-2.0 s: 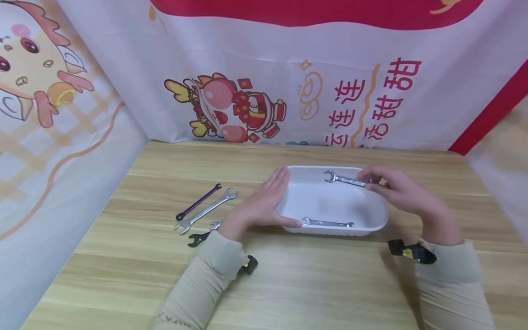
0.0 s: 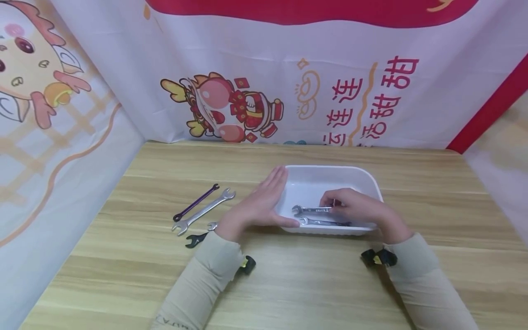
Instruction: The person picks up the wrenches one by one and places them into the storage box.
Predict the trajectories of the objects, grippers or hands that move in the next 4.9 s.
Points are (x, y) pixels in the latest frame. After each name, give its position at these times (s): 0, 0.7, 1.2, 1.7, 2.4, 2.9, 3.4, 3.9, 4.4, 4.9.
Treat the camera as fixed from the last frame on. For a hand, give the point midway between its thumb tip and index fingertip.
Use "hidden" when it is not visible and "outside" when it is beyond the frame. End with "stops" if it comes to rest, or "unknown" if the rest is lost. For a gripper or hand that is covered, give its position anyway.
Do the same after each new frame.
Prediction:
left hand: (289, 196) (289, 195) (289, 195) (288, 195) (288, 195) (289, 195) (289, 196) (289, 196) (278, 195) (249, 206)
right hand: (320, 210) (318, 215) (318, 217) (317, 216) (331, 192) (351, 186) (355, 195) (358, 202) (357, 200) unknown

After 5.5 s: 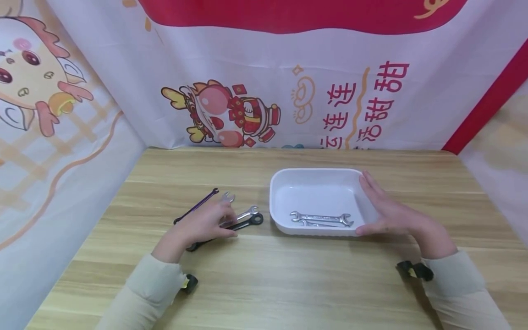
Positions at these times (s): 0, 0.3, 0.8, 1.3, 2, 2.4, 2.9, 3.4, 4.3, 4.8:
black combination wrench: (228, 230) (226, 231) (226, 230) (226, 230) (226, 231) (224, 232) (220, 225) (214, 213) (222, 200) (231, 196)
left hand: (233, 230) (230, 232) (227, 232) (225, 233) (226, 234) (224, 235) (219, 229) (213, 216) (221, 203) (231, 200)

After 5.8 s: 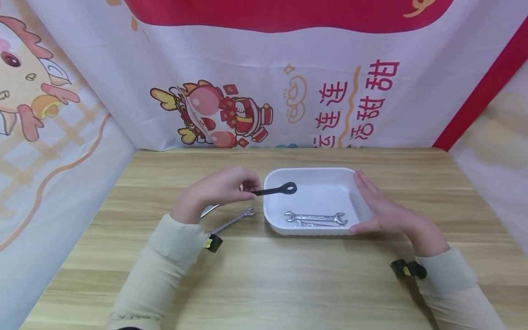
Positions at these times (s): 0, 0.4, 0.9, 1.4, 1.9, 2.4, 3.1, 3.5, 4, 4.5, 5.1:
black combination wrench: (255, 193) (271, 190) (290, 188) (310, 190) (318, 197) (315, 204) (312, 205) stops
left hand: (255, 198) (269, 195) (286, 192) (303, 195) (312, 200) (311, 205) (309, 207) (308, 210) (309, 211) (310, 211) (311, 202)

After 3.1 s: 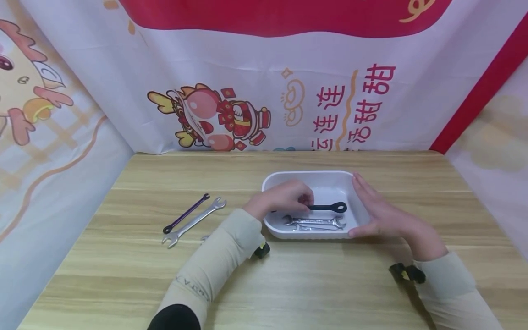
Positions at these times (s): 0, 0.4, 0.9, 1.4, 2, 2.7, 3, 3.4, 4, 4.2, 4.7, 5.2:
left hand: (306, 210) (306, 213) (307, 214) (308, 214) (309, 205) (286, 195) (275, 192) (253, 191) (226, 202) (224, 207) (223, 217) (225, 224)

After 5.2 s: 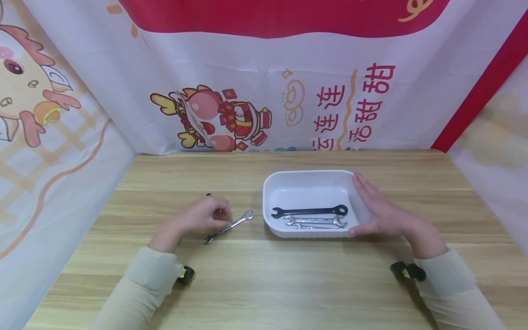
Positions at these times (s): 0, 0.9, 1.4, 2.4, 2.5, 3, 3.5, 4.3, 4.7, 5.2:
small silver open-end wrench: (229, 227) (228, 227) (226, 229) (225, 226) (225, 225) (225, 225) (224, 224) (218, 217) (214, 212) (213, 208)
left hand: (227, 223) (222, 230) (219, 233) (219, 228) (220, 227) (220, 227) (219, 226) (213, 219) (210, 215) (209, 210)

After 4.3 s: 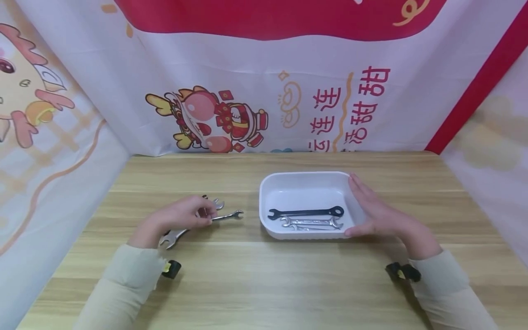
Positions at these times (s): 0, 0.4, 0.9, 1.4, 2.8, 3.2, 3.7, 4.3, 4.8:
small silver open-end wrench: (215, 219) (211, 214) (210, 209) (214, 205) (239, 201) (247, 200) (257, 200) (272, 195) (289, 195)
left hand: (210, 221) (206, 217) (205, 212) (208, 208) (233, 203) (240, 203) (251, 201) (265, 197) (280, 197)

